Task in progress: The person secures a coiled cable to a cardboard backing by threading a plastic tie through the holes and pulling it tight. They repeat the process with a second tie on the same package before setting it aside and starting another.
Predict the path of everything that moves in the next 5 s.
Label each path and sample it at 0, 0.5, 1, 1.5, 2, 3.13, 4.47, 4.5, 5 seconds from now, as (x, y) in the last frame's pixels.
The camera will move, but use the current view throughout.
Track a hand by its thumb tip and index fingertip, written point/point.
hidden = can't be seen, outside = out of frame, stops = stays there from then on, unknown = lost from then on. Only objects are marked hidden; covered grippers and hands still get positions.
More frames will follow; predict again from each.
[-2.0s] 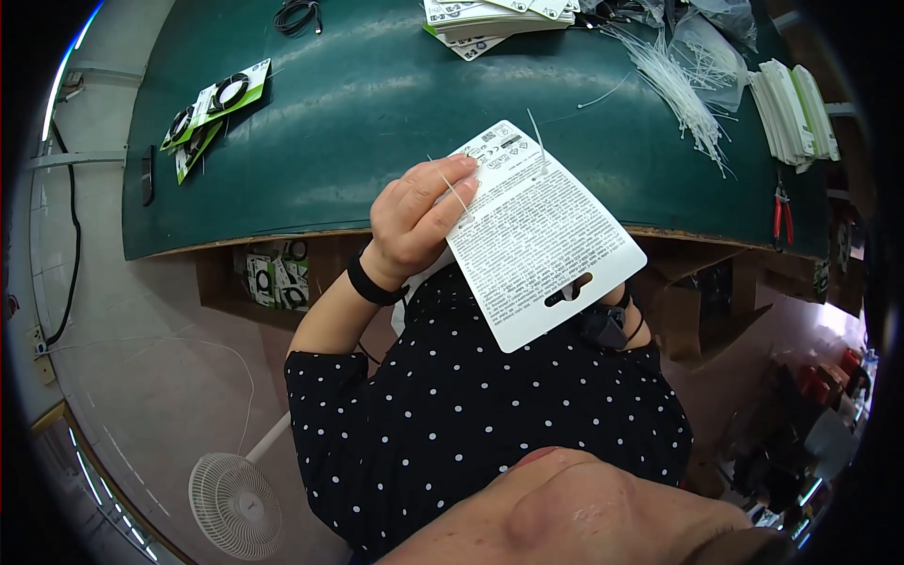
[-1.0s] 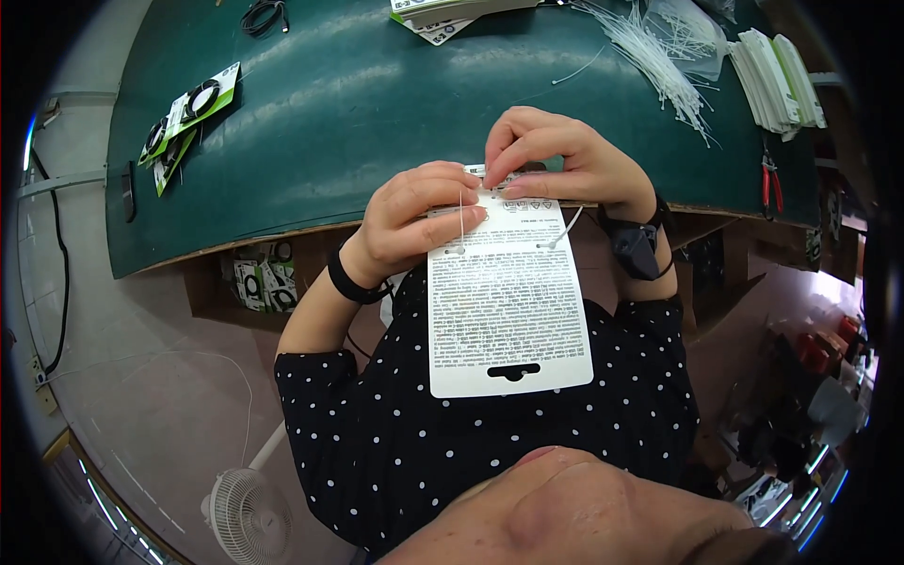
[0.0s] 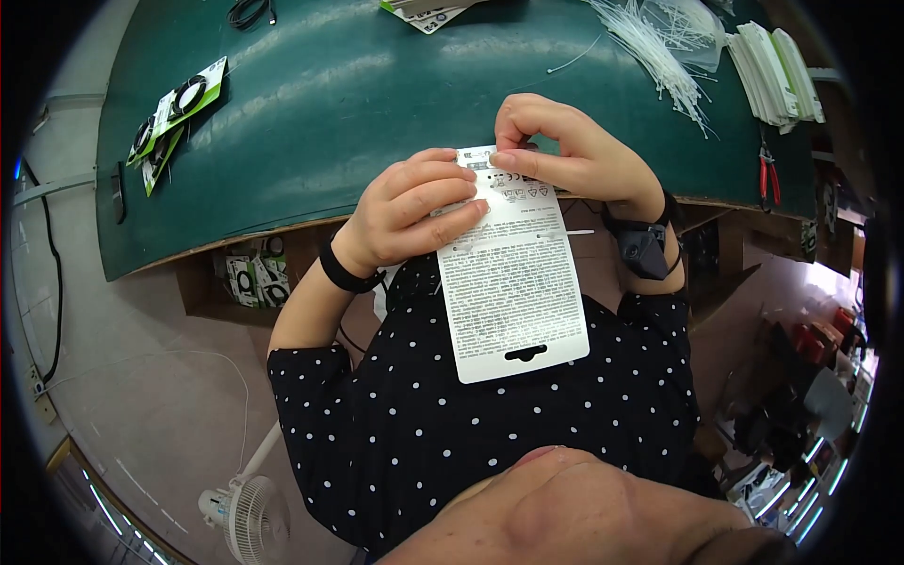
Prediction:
green and white card with coiled cable: (510, 266) (508, 261) (505, 269) (504, 267) (507, 267) (512, 266) (409, 73) (406, 72) (396, 79)
white plastic zip tie: (503, 154) (519, 138) (535, 121) (541, 121) (572, 101) (539, 101) (528, 99) (527, 102) (500, 165)
left hand: (467, 217)/(480, 206) (467, 212)/(479, 201) (470, 217)/(484, 206) (471, 215)/(484, 204) (473, 219)/(486, 208) (475, 222)/(490, 215) (414, 128)/(415, 103) (412, 124)/(414, 100) (396, 116)/(400, 98)
right hand: (504, 165)/(517, 158) (512, 155)/(525, 147) (528, 137)/(510, 124) (524, 151)/(519, 151) (535, 139)/(528, 135) (513, 146)/(513, 149) (505, 131)/(485, 128) (508, 130)/(484, 127) (483, 137)/(474, 121)

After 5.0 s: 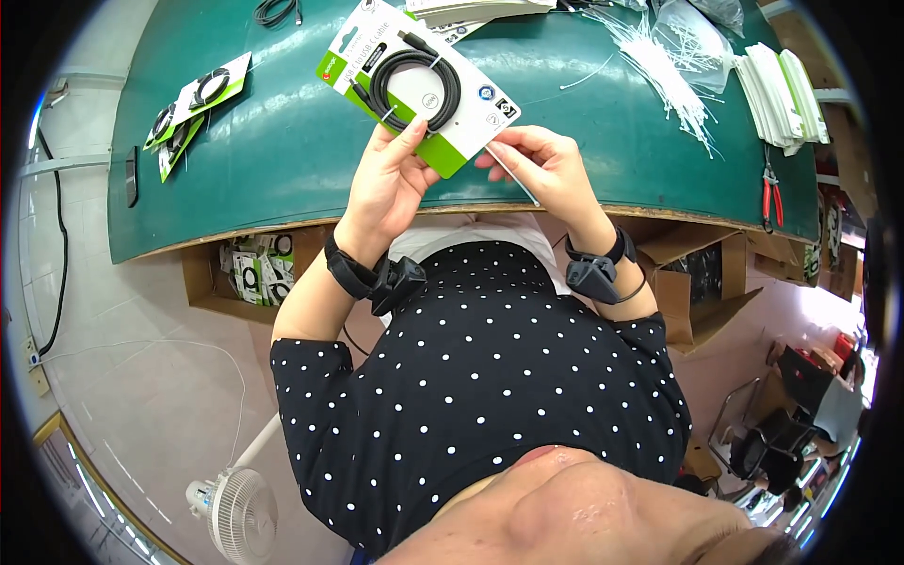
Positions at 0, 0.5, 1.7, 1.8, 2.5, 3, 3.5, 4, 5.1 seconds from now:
green and white card with coiled cable: (417, 86) (424, 95) (396, 104) (409, 96) (446, 99) (427, 82) (446, 74) (492, 182) hidden
white plastic zip tie: (511, 175) (474, 163) hidden hidden hidden hidden hidden hidden hidden
left hand: (414, 121)/(419, 104) (407, 122)/(432, 106) (401, 131)/(433, 123) (403, 126)/(440, 116) (436, 130)/(447, 113) (437, 142)/(424, 117) (437, 149)/(420, 118) (428, 166)/(432, 155) unknown
right hand: (497, 147)/(488, 132) (482, 161)/(473, 152) (464, 168)/(464, 160) (468, 165)/(470, 156) (492, 159)/(490, 141) (501, 120)/(502, 107) (455, 127)/(458, 119) (511, 180)/(496, 154) (514, 184)/(472, 172)

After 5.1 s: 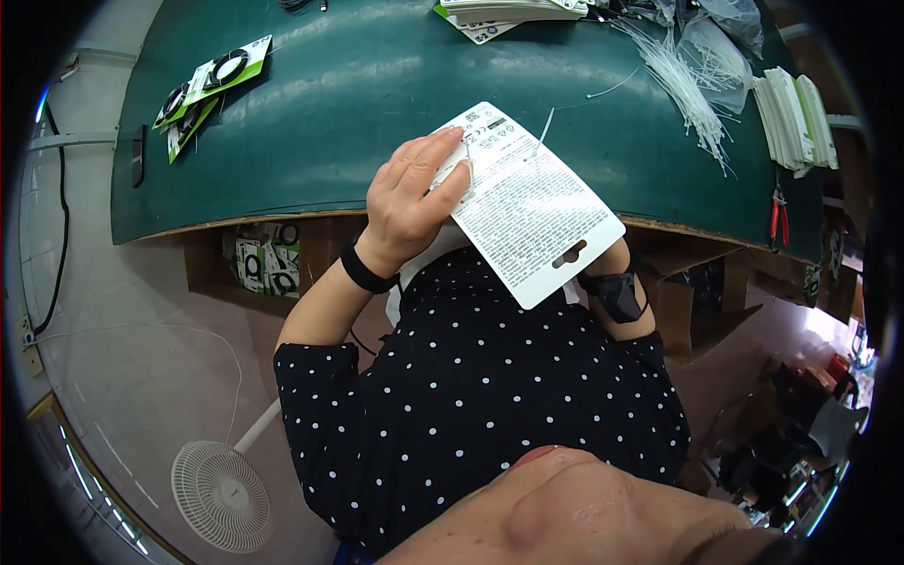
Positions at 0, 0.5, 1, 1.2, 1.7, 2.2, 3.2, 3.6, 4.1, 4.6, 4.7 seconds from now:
green and white card with coiled cable: hidden (529, 209) (513, 143) (448, 91) (457, 99) (460, 99) (458, 96) (455, 95) (465, 94) stops
white plastic zip tie: hidden hidden (503, 183) (498, 137) (496, 127) (493, 131) (489, 137) (484, 135) (482, 136) (474, 144) (474, 142)
right hand: (543, 189)/(499, 174) (545, 204)/(509, 177) (526, 204)/(515, 190) (517, 172)/(514, 162) (501, 146)/(503, 134) (499, 147)/(500, 137) (497, 152)/(497, 143) (494, 153)/(499, 140) (505, 161)/(499, 130) (523, 160)/(516, 138) (517, 156)/(512, 135)

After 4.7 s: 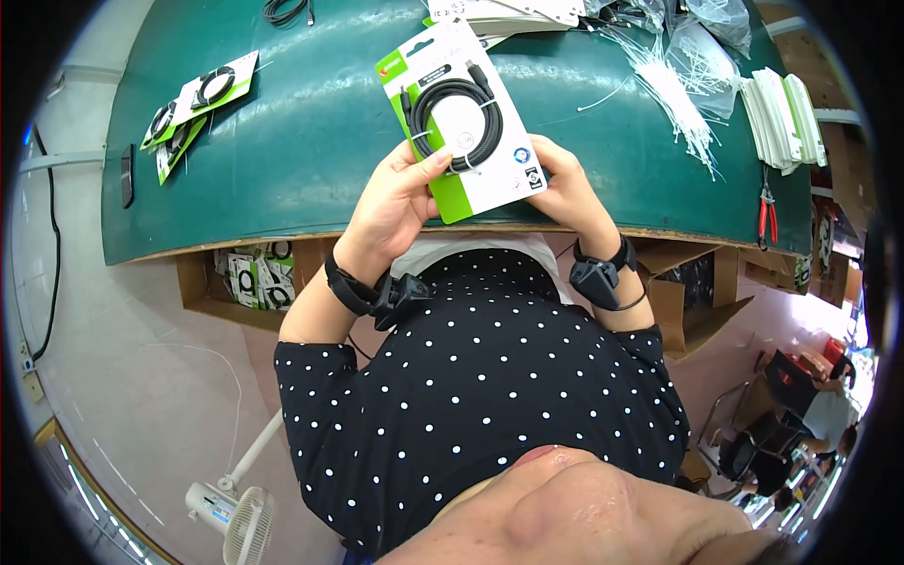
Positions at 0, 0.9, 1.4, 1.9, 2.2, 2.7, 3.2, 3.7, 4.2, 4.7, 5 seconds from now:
green and white card with coiled cable: (460, 120) (390, 104) (209, 84) (209, 62) stops
white plastic zip tie: (468, 161) (407, 145) hidden hidden hidden hidden hidden hidden hidden hidden hidden
coiled black USB cable: (285, 10) (285, 10) (285, 10) (285, 10) (289, 19) (386, 70) (473, 116) (452, 119) (473, 155) stops
left hand: (442, 148)/(454, 135) (375, 136)/(382, 122) (195, 95)/(204, 92) (304, 26)/(292, 19) (315, 18)/(295, 12) (385, 113)/(393, 92) (440, 161)/(464, 142) (440, 126)/(464, 143) (496, 154)/(504, 163) (499, 161)/(506, 173) (500, 162)/(505, 179)
right hand: (510, 174)/(505, 153) (448, 172)/(439, 166) (528, 137)/(524, 138) (547, 148)/(545, 147) (563, 156)/(561, 154) (526, 143)/(518, 136) (512, 119)/(492, 102) (499, 129)/(479, 119) (470, 141)/(485, 154) (464, 144)/(477, 154) (463, 144)/(476, 154)

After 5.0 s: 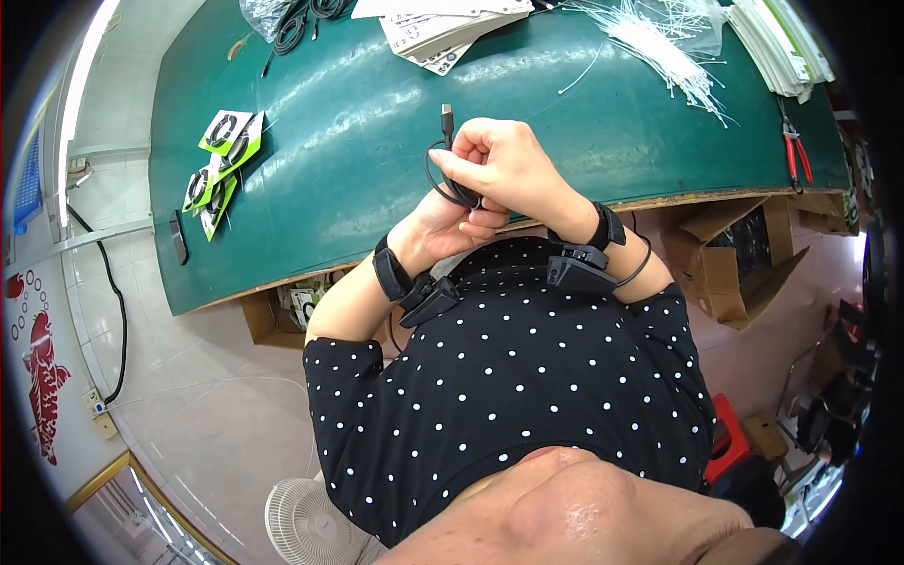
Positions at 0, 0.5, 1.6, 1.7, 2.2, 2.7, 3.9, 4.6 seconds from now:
coiled black USB cable: (453, 174) (420, 169) (433, 143) (430, 139) (469, 136) (485, 128) (491, 172) (485, 168)
left hand: (487, 166)/(496, 181) (444, 154)/(460, 167) (400, 135)/(421, 148) (393, 133)/(417, 146) (413, 131)/(459, 122) (406, 125)/(453, 101) (453, 139)/(497, 156) (470, 139)/(487, 126)
right hand: (440, 160)/(460, 165) (465, 144)/(470, 126) (471, 128)/(460, 124) (480, 118)/(468, 122) (510, 88)/(492, 118) (534, 80)/(515, 111) (499, 115)/(505, 140) (494, 139)/(483, 124)

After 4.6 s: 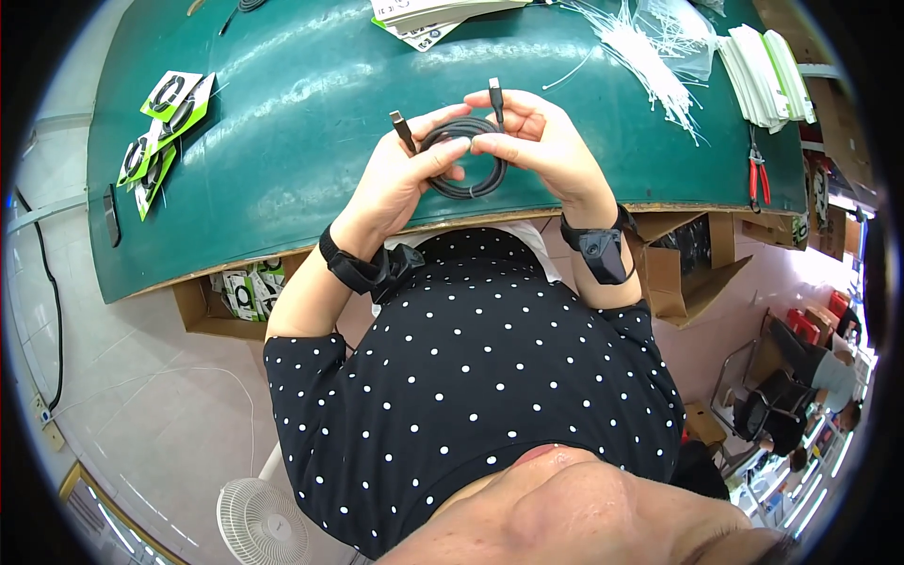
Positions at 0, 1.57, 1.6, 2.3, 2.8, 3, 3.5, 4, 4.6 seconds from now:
coiled black USB cable: (465, 157) (469, 157) (471, 157) (467, 158) (468, 160) (457, 142) (452, 148) (458, 140) (447, 123)
left hand: (452, 124)/(467, 112) (455, 116)/(463, 134) (458, 117)/(463, 137) (435, 109)/(436, 157) (452, 126)/(442, 166) (432, 96)/(422, 145) (415, 92)/(419, 147) (398, 86)/(453, 108) (426, 85)/(430, 103)
right hand: (481, 128)/(468, 110) (474, 140)/(475, 127) (475, 139)/(476, 126) (490, 108)/(483, 165) (489, 94)/(480, 141) (488, 83)/(480, 126) (475, 102)/(477, 143) (490, 99)/(484, 136) (486, 93)/(470, 129)

